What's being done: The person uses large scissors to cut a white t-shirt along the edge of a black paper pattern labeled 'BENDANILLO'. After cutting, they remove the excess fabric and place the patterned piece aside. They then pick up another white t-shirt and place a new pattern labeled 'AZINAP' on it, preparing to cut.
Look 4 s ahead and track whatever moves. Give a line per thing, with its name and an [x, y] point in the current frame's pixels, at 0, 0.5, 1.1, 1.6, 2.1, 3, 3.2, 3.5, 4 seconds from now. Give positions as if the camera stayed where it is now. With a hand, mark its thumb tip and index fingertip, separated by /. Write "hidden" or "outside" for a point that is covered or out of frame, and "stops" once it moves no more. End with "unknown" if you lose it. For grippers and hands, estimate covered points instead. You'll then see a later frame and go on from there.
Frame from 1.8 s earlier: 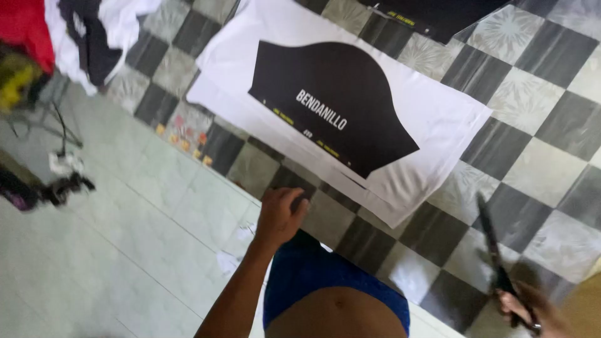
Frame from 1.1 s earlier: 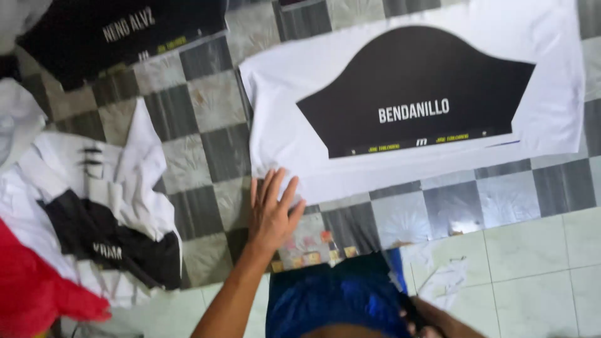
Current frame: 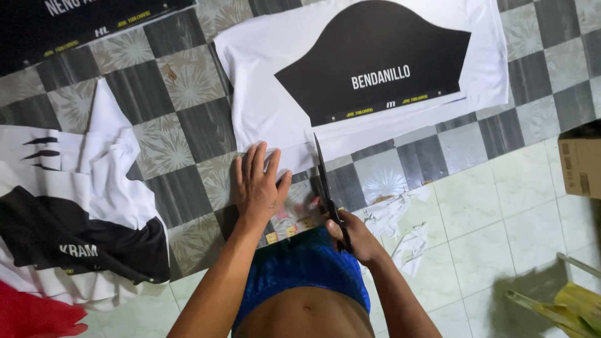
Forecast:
large black scissors: [328, 195] [326, 184] [323, 179] [323, 180] [323, 180] [339, 155] [340, 154] [340, 156] [335, 160]
right hand: [323, 219]/[327, 229] [320, 206]/[328, 219] [313, 197]/[323, 213] [314, 197]/[324, 210] [314, 200]/[325, 211] [345, 172]/[353, 187] [346, 170]/[355, 185] [345, 176]/[353, 188] [338, 180]/[347, 193]

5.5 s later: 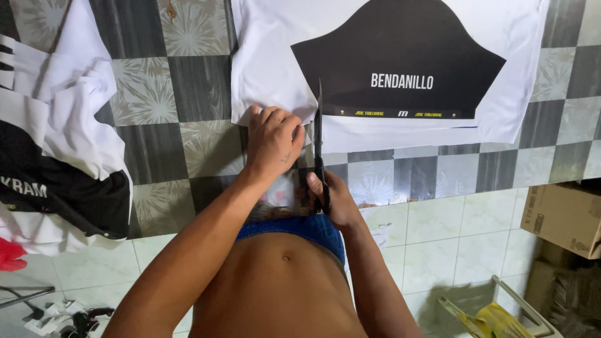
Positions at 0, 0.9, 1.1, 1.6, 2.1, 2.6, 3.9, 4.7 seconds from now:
large black scissors: [318, 155] [319, 152] [319, 153] [327, 145] [331, 143] [334, 141] [335, 135] [324, 113]
right hand: [308, 171]/[310, 190] [305, 168]/[307, 187] [308, 168]/[310, 186] [321, 165]/[323, 183] [331, 166]/[336, 182] [333, 165]/[338, 179] [333, 164]/[346, 177] [320, 134]/[331, 149]

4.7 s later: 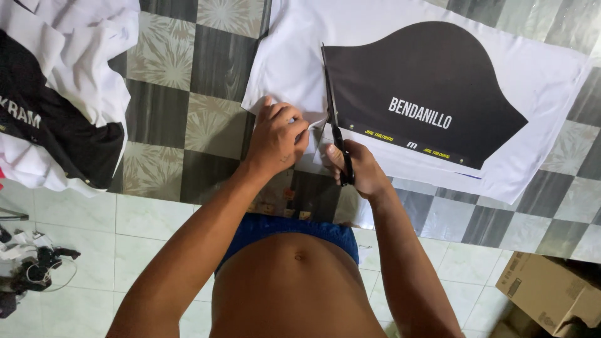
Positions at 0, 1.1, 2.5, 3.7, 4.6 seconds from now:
large black scissors: [335, 124] [326, 73] [451, 261] [445, 245] [443, 243]
left hand: [308, 131]/[305, 129] [305, 133]/[301, 133] [335, 139]/[327, 114] [328, 132]/[323, 134] [337, 131]/[339, 136]
right hand: [324, 143]/[331, 161] [319, 91]/[329, 112] [447, 285]/[430, 283] [436, 264]/[428, 272] [431, 261]/[421, 269]

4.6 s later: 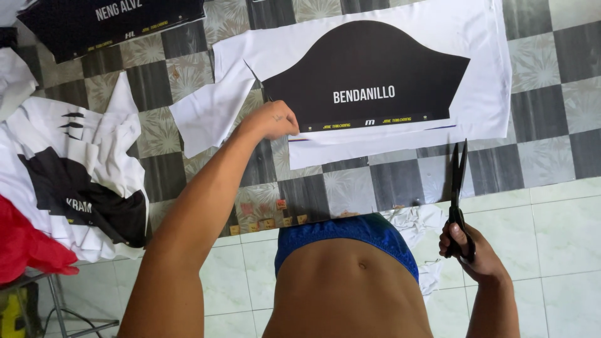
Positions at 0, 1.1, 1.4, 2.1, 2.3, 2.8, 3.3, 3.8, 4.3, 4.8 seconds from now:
large black scissors: [456, 203] [457, 186] [458, 181] [458, 168] [457, 167] [456, 165] [439, 155] [429, 155] [440, 141] [444, 134]
left hand: [291, 132]/[296, 136] [323, 158]/[310, 139] [323, 158]/[310, 140] [326, 156]/[313, 139] [326, 155]/[313, 138] [326, 156]/[313, 139] [324, 157]/[313, 137] [322, 159]/[313, 137] [326, 156]/[314, 137] [327, 155]/[315, 136]
right hand: [452, 225]/[449, 239] [450, 210]/[453, 222] [455, 203]/[453, 216] [453, 189]/[455, 205] [450, 190]/[453, 204] [450, 189]/[451, 205] [428, 170]/[422, 190] [414, 164]/[407, 184] [424, 150]/[420, 177] [428, 143]/[426, 170]

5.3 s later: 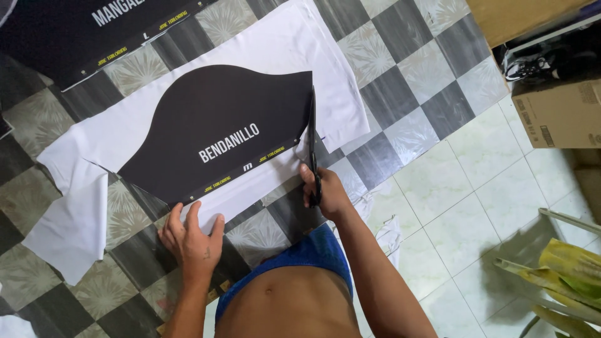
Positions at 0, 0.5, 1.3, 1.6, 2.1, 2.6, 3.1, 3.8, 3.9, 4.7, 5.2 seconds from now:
large black scissors: [312, 148] [312, 140] [316, 127] [349, 108] [352, 66] [353, 62] [348, 62] [344, 62] [341, 62] [336, 68] [322, 79]
left hand: [219, 216]/[198, 205] [219, 216]/[198, 205] [218, 214]/[198, 204] [249, 187]/[227, 174] [305, 131]/[277, 130] stops
right hand: [301, 165]/[309, 184] [298, 158]/[306, 177] [306, 139]/[315, 163] [359, 126]/[376, 139] [376, 79]/[395, 75] [381, 73]/[396, 66] [379, 72]/[391, 63] [375, 74]/[387, 64] [371, 73]/[385, 64] [359, 83]/[374, 72] [344, 95]/[361, 90]

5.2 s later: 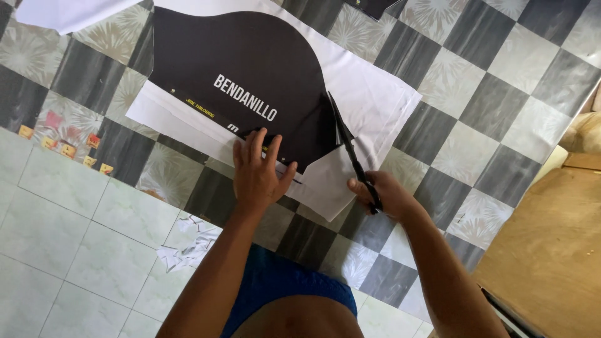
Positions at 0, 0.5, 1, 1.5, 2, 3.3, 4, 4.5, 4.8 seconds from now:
large black scissors: [351, 155] [341, 143] [334, 136] [336, 119] [341, 105] [343, 75] [338, 57] [339, 52] [339, 50]
right hand: [347, 182]/[361, 195] [331, 160]/[346, 178] [320, 152]/[338, 170] [327, 135]/[342, 154] [336, 128]/[351, 139] [352, 106]/[368, 107] [348, 86]/[363, 85] [356, 81]/[371, 82] [354, 80]/[369, 76]

